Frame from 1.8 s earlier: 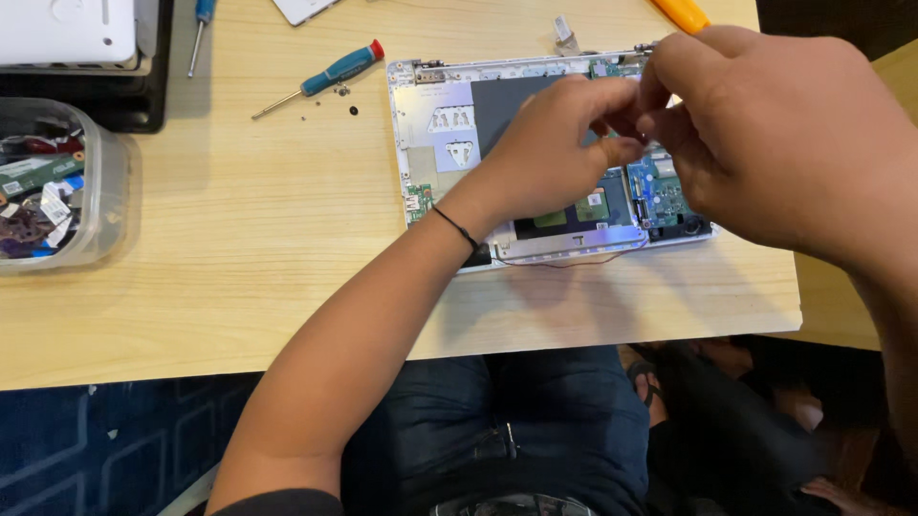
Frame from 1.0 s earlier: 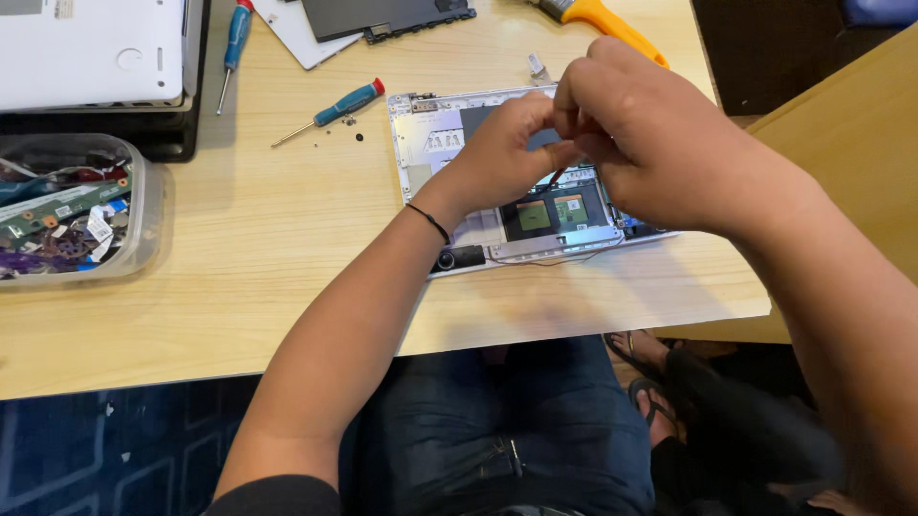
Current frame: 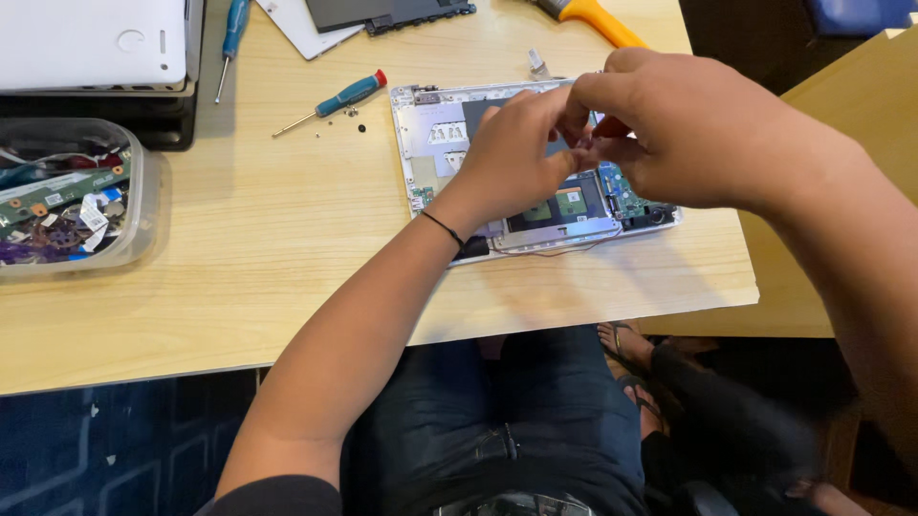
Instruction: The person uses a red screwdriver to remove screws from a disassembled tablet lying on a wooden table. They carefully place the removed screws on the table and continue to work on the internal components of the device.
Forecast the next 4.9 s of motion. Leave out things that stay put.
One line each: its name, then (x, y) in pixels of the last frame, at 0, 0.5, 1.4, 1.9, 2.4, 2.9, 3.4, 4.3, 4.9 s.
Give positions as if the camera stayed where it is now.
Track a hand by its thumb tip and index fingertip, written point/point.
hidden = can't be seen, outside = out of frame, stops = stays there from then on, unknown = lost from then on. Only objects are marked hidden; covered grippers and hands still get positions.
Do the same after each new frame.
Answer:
red screwdriver with clear neck: (591, 138) (548, 52) (495, 32) stops
teal precision screwdriver with red cap: (333, 105) (334, 88) (505, 81) (595, 132) (583, 142) (566, 138) (577, 144) (467, 41) (283, 9)
left hand: (596, 163)/(582, 144) (346, 86)/(343, 60) (494, 124)/(484, 96) (518, 205)/(531, 195) (517, 202)/(530, 196) (519, 194)/(535, 185) (519, 194)/(530, 182) (458, 105)/(442, 108) (286, 52)/(278, 67)
right hand: (633, 153)/(593, 136) (588, 55)/(575, 35) (496, 105)/(510, 83) (608, 130)/(624, 127) (583, 141)/(618, 143) (590, 135)/(594, 138) (586, 134)/(617, 142) (584, 133)/(600, 85) (547, 220)/(545, 184)

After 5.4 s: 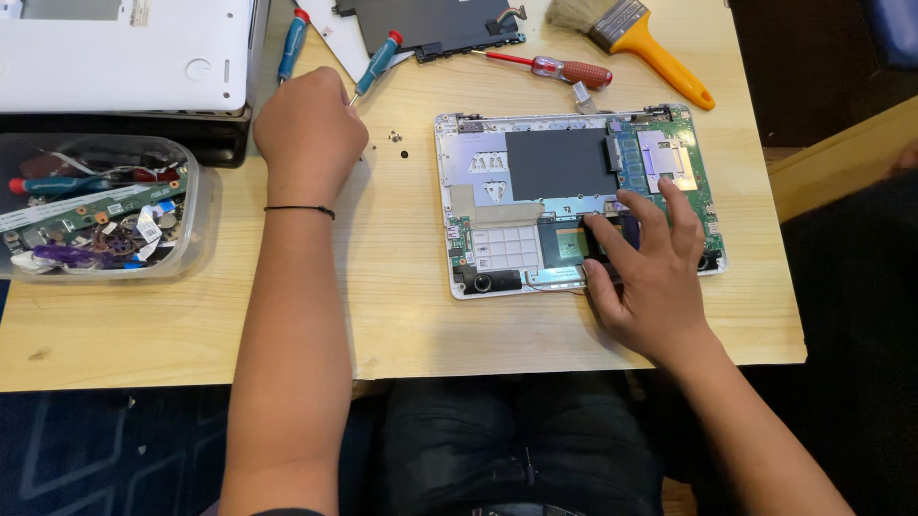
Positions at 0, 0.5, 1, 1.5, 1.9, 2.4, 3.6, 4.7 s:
red screwdriver with clear neck: (546, 67) (546, 67) (546, 67) (546, 67) (546, 67) (546, 67) (546, 67) (657, 205)
teal precision screwdriver with red cap: (366, 82) (381, 105) stops
left hand: (339, 113)/(339, 116) (347, 117)/(349, 118) (414, 113)/(411, 106) (507, 175)/(514, 165) (557, 241)/(575, 229) (555, 237)/(569, 227) (545, 220)/(556, 209) (539, 217)/(547, 212)
right hand: (592, 262)/(588, 222) (594, 262)/(588, 225) (596, 260)/(588, 222) (599, 260)/(586, 225) (600, 260)/(586, 225) (597, 259)/(586, 224) (604, 114)/(601, 80) (679, 184)/(694, 177)

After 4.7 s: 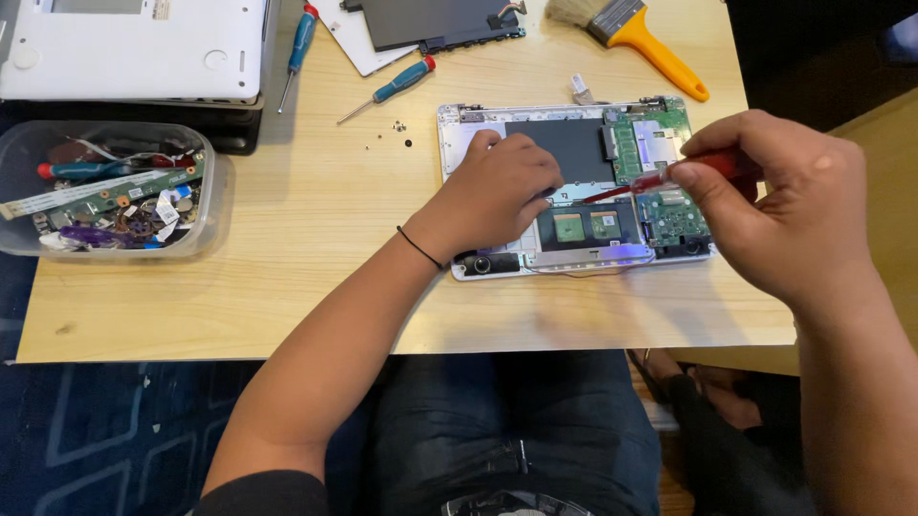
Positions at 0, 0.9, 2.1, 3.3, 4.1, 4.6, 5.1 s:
red screwdriver with clear neck: (651, 182) (676, 177) (660, 169) (645, 166) (635, 168) (644, 170) (636, 166)
left hand: (541, 202)/(549, 198) (547, 224)/(568, 216) (550, 222)/(570, 214) (548, 221)/(570, 211) (607, 191)/(635, 145) (647, 183)/(640, 176) (634, 181)/(631, 164)
right hand: (674, 164)/(688, 158) (698, 154)/(697, 168) (679, 141)/(690, 150) (649, 131)/(696, 160) (647, 146)/(677, 151) (672, 172)/(653, 162) (645, 147)/(649, 146)

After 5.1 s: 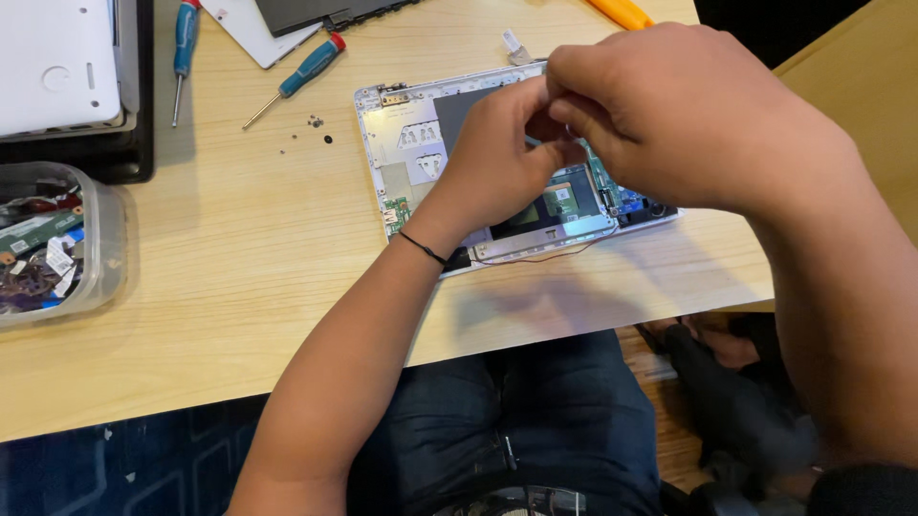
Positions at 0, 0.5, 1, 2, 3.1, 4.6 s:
red screwdriver with clear neck: (571, 135) (574, 126) (567, 98) (558, 106) (568, 137) (550, 124)
left hand: (576, 151)/(568, 132) (582, 139)/(578, 140) (582, 136)/(563, 129) (577, 137)/(554, 117) (561, 149)/(568, 134) (564, 143)/(546, 121)
right hand: (578, 112)/(583, 109) (579, 103)/(563, 99) (589, 53)/(610, 61) (625, 105)/(592, 90) (643, 126)/(611, 113) (557, 81)/(603, 92)

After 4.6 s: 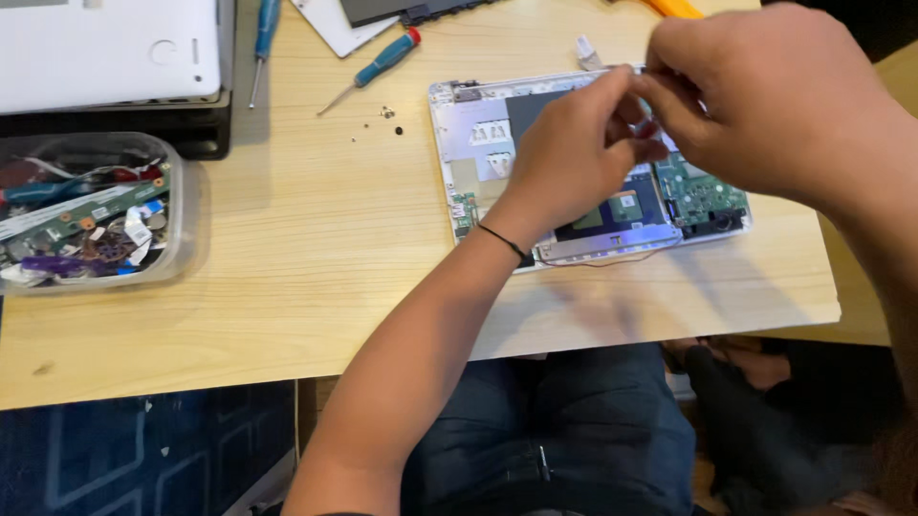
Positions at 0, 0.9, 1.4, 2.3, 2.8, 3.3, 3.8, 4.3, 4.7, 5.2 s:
red screwdriver with clear neck: (641, 126) (651, 125) (644, 140) (681, 113) (675, 117) (668, 122) (662, 126) (669, 125) (711, 102) (718, 110)
left hand: (655, 146)/(641, 122) (638, 139)/(662, 122) (633, 146)/(641, 128) (665, 144)/(667, 116) (659, 134)/(673, 136) (669, 142)/(655, 132) (686, 157)/(656, 128) (636, 117)/(646, 100) (589, 167)/(596, 175) (564, 184)/(576, 198)
right hand: (653, 83)/(701, 98) (670, 94)/(705, 99) (670, 98)/(718, 114) (724, 42)/(775, 59) (672, 65)/(741, 72) (716, 64)/(724, 95) (708, 66)/(719, 96) (703, 82)/(665, 116) (748, 92)/(713, 70) (736, 116)/(734, 64)

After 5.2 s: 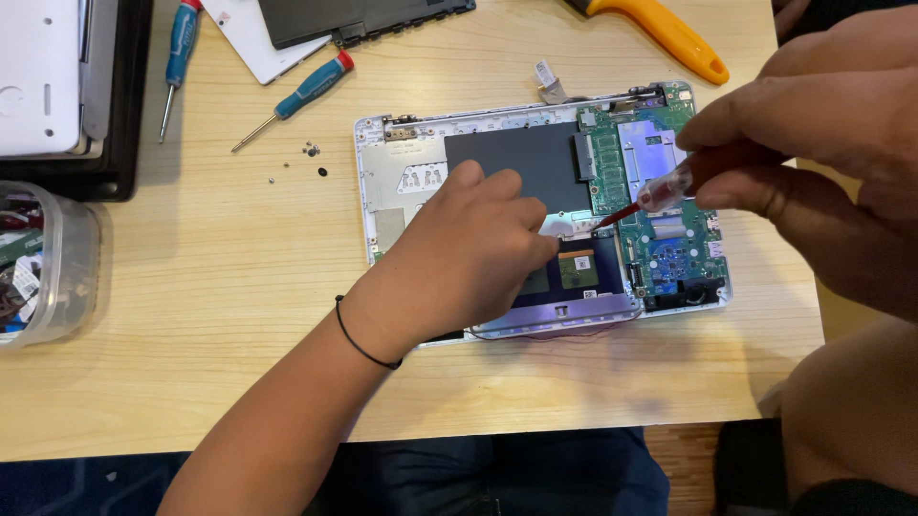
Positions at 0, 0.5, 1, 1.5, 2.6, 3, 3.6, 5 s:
red screwdriver with clear neck: (663, 192) (661, 203) (660, 210) (645, 212) (600, 226) (594, 229) (596, 216) (572, 232)
left hand: (503, 244)/(514, 263) (510, 252)/(517, 264) (537, 278)/(533, 278) (532, 260)/(533, 214) (548, 244)/(556, 224) (550, 244)/(554, 234) (547, 244)/(553, 234) (549, 244)/(568, 226)
right hand: (680, 206)/(686, 134) (669, 219)/(701, 167) (656, 215)/(704, 181) (644, 195)/(679, 193) (615, 214)/(670, 214) (613, 220)/(663, 222) (697, 229)/(633, 229) (583, 209)/(652, 219)

